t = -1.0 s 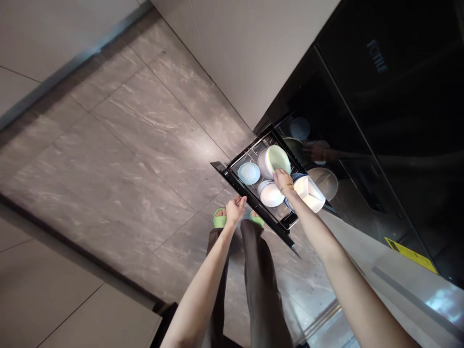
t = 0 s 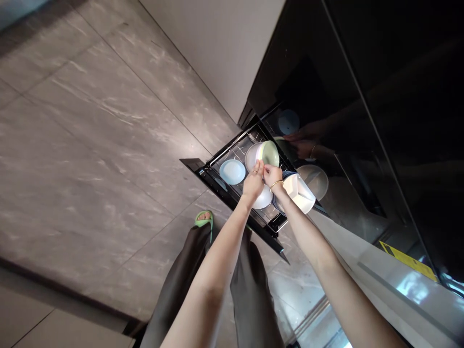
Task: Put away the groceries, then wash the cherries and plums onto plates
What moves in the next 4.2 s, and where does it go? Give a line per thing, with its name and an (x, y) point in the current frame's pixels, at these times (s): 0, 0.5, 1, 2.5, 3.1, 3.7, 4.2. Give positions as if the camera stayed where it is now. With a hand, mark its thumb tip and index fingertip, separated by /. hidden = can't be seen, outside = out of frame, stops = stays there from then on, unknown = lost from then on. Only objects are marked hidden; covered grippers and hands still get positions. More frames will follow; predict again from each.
pale green plate: (270, 155) (269, 154) (264, 156) (275, 190) hidden hidden hidden
right hand: (261, 166)/(260, 172) (262, 165)/(259, 169) (261, 167)/(262, 171) (280, 207)/(279, 190) unknown

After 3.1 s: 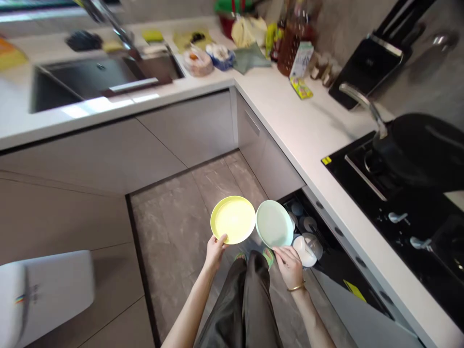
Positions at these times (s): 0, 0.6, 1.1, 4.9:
pale green plate: (274, 224) (199, 152) (125, 38) hidden
yellow plate: (233, 219) (149, 181) (63, 90) (66, 53)
left hand: (227, 234)/(225, 233) (128, 198)/(139, 198) (35, 93)/(54, 102) (49, 51)/(64, 62)
right hand: (277, 252)/(270, 249) (215, 179)/(205, 181) (138, 46)/(137, 51) unknown

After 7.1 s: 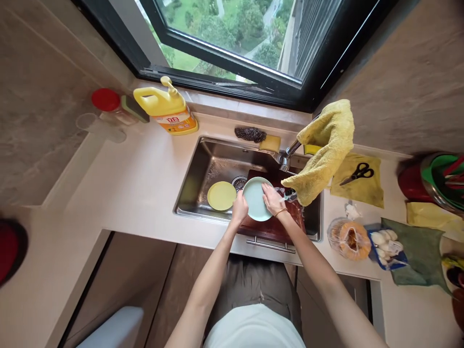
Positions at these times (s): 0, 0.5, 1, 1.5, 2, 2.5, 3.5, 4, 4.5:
pale green plate: (258, 198) (251, 206) (257, 208) (258, 195) (259, 199) (235, 191) (255, 194) (257, 189) (185, 187)
left hand: (242, 196)/(244, 191) (232, 203)/(236, 199) (238, 199)/(243, 198) (241, 190)/(241, 182) (278, 199)/(275, 188) (258, 196)/(264, 189) (270, 201)/(276, 196) (252, 194)/(251, 191) (193, 203)/(195, 199)
right hand: (262, 196)/(261, 190) (259, 188)/(261, 190) (263, 192)/(263, 194) (274, 191)/(267, 188) (278, 198)/(272, 193) (259, 190)/(248, 186) unknown

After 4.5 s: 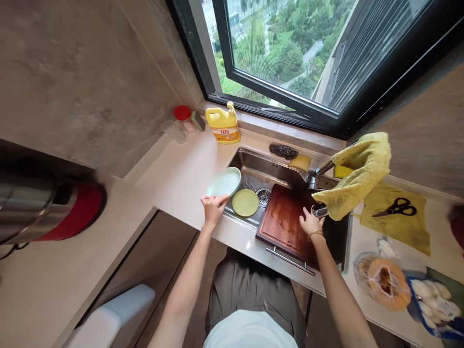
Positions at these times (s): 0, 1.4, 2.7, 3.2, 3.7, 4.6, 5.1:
pale green plate: (225, 184) hidden hidden (202, 182) stops

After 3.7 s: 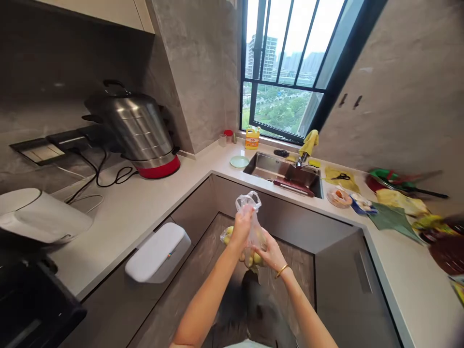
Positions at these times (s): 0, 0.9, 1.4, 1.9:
clear plastic bag of green plums: (245, 240) (214, 132) hidden hidden
left hand: (254, 206)/(254, 209) (213, 133)/(215, 133) unknown
right hand: (254, 247)/(258, 227) (224, 149)/(221, 148) (233, 152)/(233, 148) (337, 179)/(335, 179)

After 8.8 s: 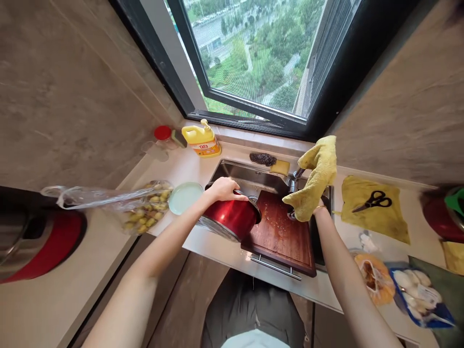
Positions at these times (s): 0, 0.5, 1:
red steel mixing bowl: (231, 215) (226, 213) (235, 295)
left hand: (247, 197)/(233, 196) (258, 215)/(248, 200) outside

